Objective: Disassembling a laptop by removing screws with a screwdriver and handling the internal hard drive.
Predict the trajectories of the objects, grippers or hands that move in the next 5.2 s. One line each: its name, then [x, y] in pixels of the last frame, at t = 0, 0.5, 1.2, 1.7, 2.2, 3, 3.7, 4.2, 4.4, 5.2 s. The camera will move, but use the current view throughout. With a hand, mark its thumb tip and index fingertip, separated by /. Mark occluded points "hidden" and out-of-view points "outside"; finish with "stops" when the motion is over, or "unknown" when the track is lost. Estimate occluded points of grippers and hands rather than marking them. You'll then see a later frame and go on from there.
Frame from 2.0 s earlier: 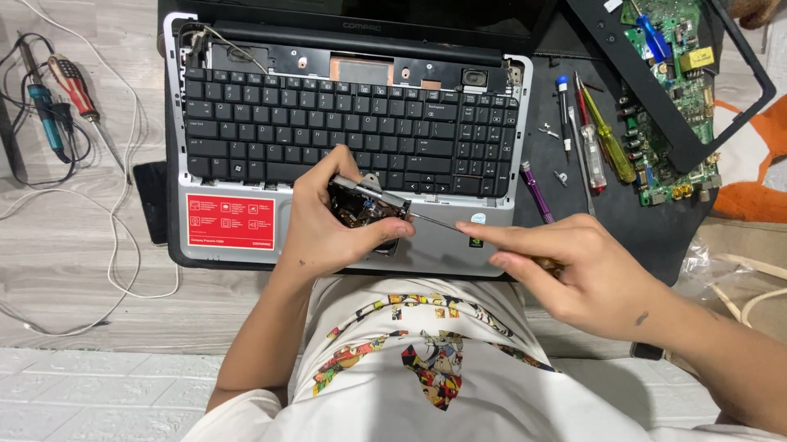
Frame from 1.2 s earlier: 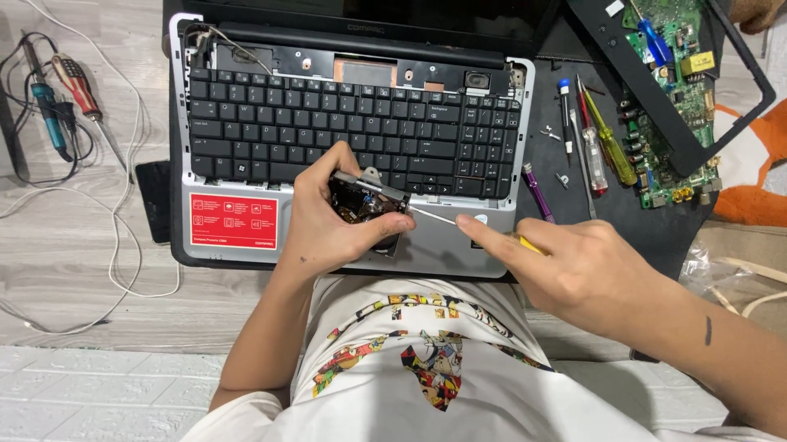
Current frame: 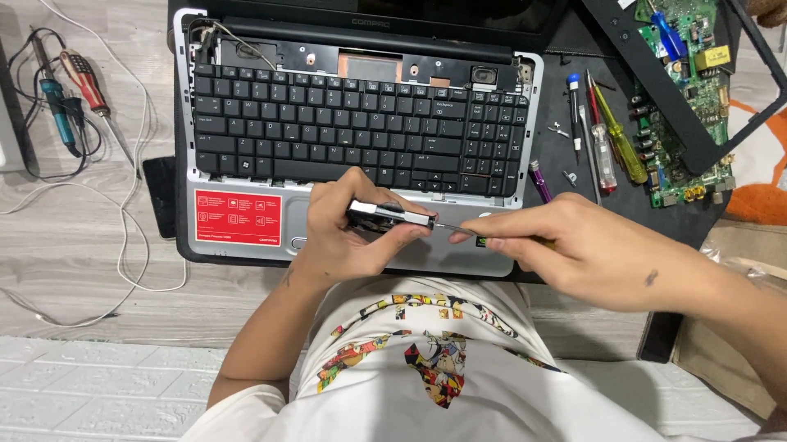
opened laptop hard drive: [387, 219] [385, 218] [382, 208] [387, 241] [398, 259] [399, 267] [397, 261] stops
yellow-handled screwdriver: [489, 238] [456, 224] [524, 223] [531, 268] [524, 276] [537, 271] [479, 270] [468, 264] [517, 267] [529, 271]
left hand: [428, 229]/[379, 211] [429, 222]/[369, 212] [422, 209]/[369, 198] [431, 265]/[386, 236] [438, 283]/[435, 258] [446, 291]/[432, 263] [447, 283]/[433, 257] [447, 275]/[436, 252] stops
right hand: [497, 243]/[453, 235] [531, 259]/[476, 219] [551, 209]/[471, 197] [523, 276]/[475, 256] [509, 281]/[469, 302] [517, 286]/[468, 278] [517, 291]/[461, 266] [526, 301]/[466, 257] [550, 295]/[469, 256] [558, 284]/[478, 251]

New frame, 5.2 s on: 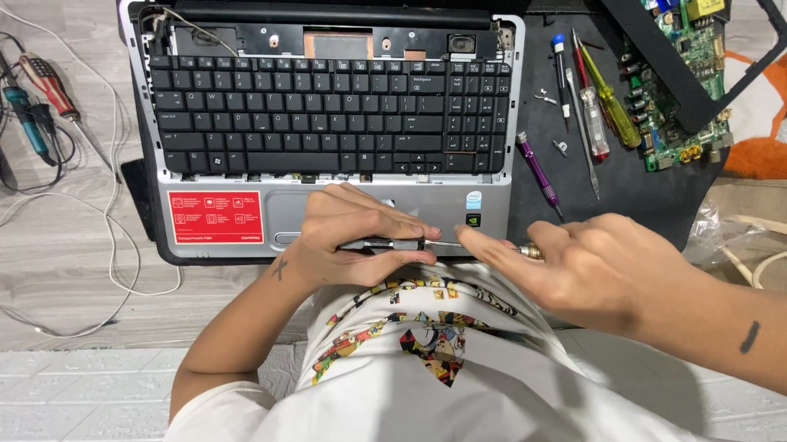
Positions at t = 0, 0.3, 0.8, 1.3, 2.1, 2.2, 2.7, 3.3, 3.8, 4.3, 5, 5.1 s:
opened laptop hard drive: [384, 244] [387, 241] [385, 241] [390, 231] [424, 177] [388, 166] stops
yellow-handled screwdriver: [523, 250] [524, 249] [534, 249] [601, 228] [601, 177] [598, 168] [589, 170] [579, 164] [601, 189] stops
black smartphone: [136, 198] [136, 198] [136, 198] [136, 198] [136, 198] [136, 198] [148, 189] outside [336, 150] [358, 165] [365, 174] [366, 173]
left hand: [438, 257]/[425, 233] [440, 253]/[427, 233] [445, 251]/[427, 230] [438, 231]/[423, 227] [418, 143]/[404, 103] [257, 122]/[245, 82] [176, 197]/[132, 201] [23, 249]/outside [346, 212]/[289, 126] [353, 229]/[318, 133] [342, 204]/[330, 133] [343, 205]/[328, 135]
right hand: [555, 259]/[470, 232] [545, 244]/[470, 232] [557, 236]/[474, 221] [610, 229]/[546, 185] [616, 160]/[632, 139] [613, 168]/[622, 144] [594, 168]/[601, 138] [610, 165]/[627, 131] [381, 235]/[380, 150] [387, 227]/[398, 138] [383, 218]/[387, 138] [380, 217]/[382, 138]

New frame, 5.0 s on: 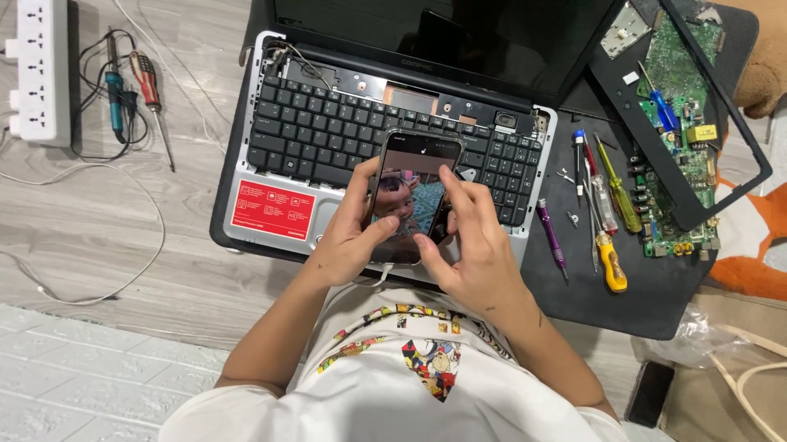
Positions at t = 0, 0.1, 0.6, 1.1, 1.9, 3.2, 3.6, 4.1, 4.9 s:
left hand: [393, 214]/[398, 158] [391, 217]/[395, 159] [387, 223]/[393, 158] [379, 224]/[379, 156] [378, 224]/[376, 154] [382, 227]/[379, 154] [387, 229]/[386, 155] [383, 223]/[386, 153] [382, 231]/[391, 157]
right hand: [421, 235]/[444, 169] [420, 233]/[440, 168] [417, 230]/[426, 173] [402, 258]/[433, 168] [397, 266]/[419, 181] [407, 237]/[416, 176] [402, 238]/[405, 184] [403, 239]/[415, 179] [400, 238]/[424, 162]

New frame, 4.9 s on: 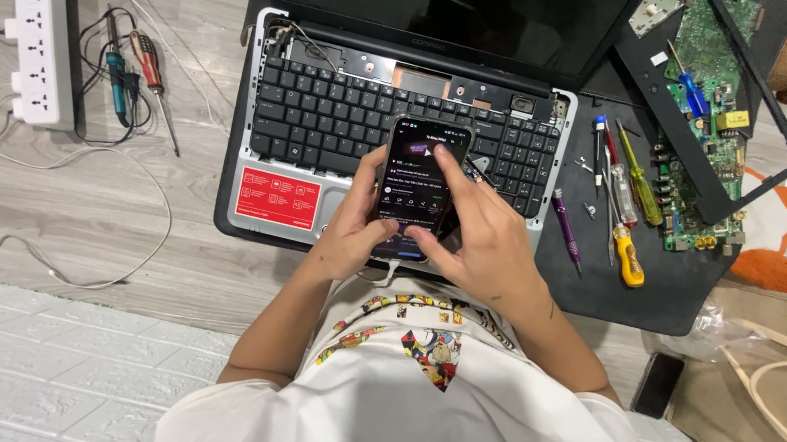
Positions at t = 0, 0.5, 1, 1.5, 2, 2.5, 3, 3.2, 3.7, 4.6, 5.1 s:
black smartphone: [418, 189] [418, 188] [420, 191] [406, 178] [413, 179] [410, 178] [412, 178] [412, 178] [411, 179] [398, 186] [389, 197]
left hand: [388, 221]/[398, 144] [390, 226]/[397, 150] [396, 223]/[408, 144] [385, 220]/[381, 128] [385, 242]/[373, 131] [396, 232]/[370, 131] [399, 237]/[372, 132] [400, 237]/[372, 132] [392, 239]/[371, 132] [378, 226]/[367, 136] [360, 187]/[368, 152]
right hand: [407, 230]/[433, 149] [422, 233]/[444, 156] [423, 218]/[457, 141] [419, 236]/[456, 151] [417, 235]/[444, 148] [410, 249]/[446, 149] [419, 235]/[445, 149] [417, 237]/[446, 149] [425, 257]/[448, 153] [421, 255]/[432, 169] [417, 262]/[415, 176]

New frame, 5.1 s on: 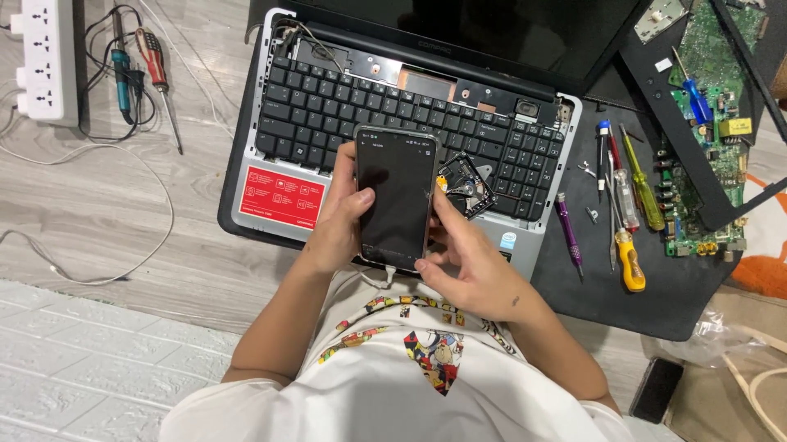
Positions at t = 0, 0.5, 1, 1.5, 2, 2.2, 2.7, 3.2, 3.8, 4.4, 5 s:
black smartphone: [395, 199] [394, 199] [395, 198] [393, 198] [391, 200] [391, 200] [394, 187] [395, 187] [422, 171] [6, 129] [153, 187]
left hand: [367, 188]/[375, 154] [372, 185]/[379, 161] [377, 182]/[383, 157] [370, 181]/[381, 156] [367, 173]/[381, 148] [373, 218]/[378, 160] [373, 198]/[361, 132] [386, 224]/[355, 117] [450, 213]/[385, 93] [101, 138]/outside [182, 181]/[118, 156]
right hand: [421, 264]/[422, 179] [420, 266]/[421, 181] [421, 266]/[420, 182] [419, 267]/[418, 181] [419, 266]/[418, 182] [420, 264]/[420, 180] [429, 251]/[439, 165] [437, 244]/[443, 166] [456, 262]/[441, 191] [532, 274]/[496, 208] [724, 261]/[723, 204]

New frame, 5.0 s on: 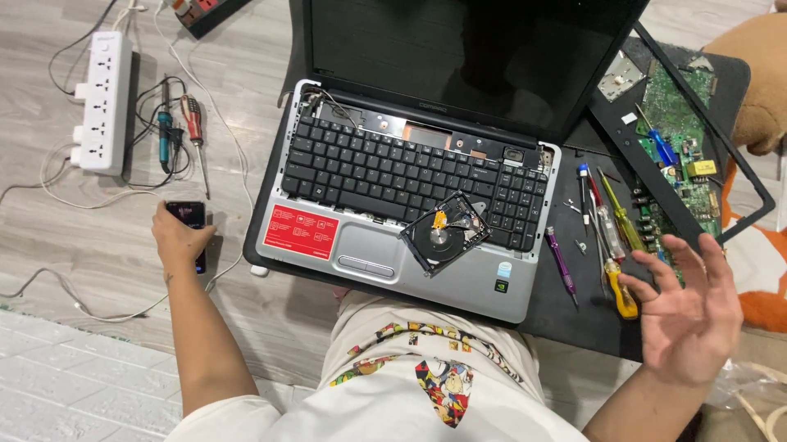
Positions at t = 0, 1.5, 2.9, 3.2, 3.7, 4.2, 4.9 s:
opened laptop hard drive: [445, 233] [445, 233] [466, 236] [467, 236] [464, 236] [471, 234] [480, 232]
yellow-handled screwdriver: [615, 277] [591, 278] hidden hidden [599, 271] hidden hidden
black smartphone: [187, 231] [236, 223] stops
purple precision screwdriver: [561, 263] [561, 263] [553, 244] [552, 244] [591, 248] [583, 241] [569, 244]
left hand: [212, 226]/[160, 203] [230, 179]/[216, 152] [469, 249]/[469, 224] [467, 249]/[475, 219] [468, 248]/[467, 221] [478, 239]/[474, 203] [486, 205]/[482, 208]
right hand: [707, 290]/[700, 239] [581, 272]/[586, 246] [546, 265]/[559, 242] [550, 262]/[553, 241] [584, 261]/[595, 250] [572, 252]/[574, 254] [543, 245]/[543, 246]

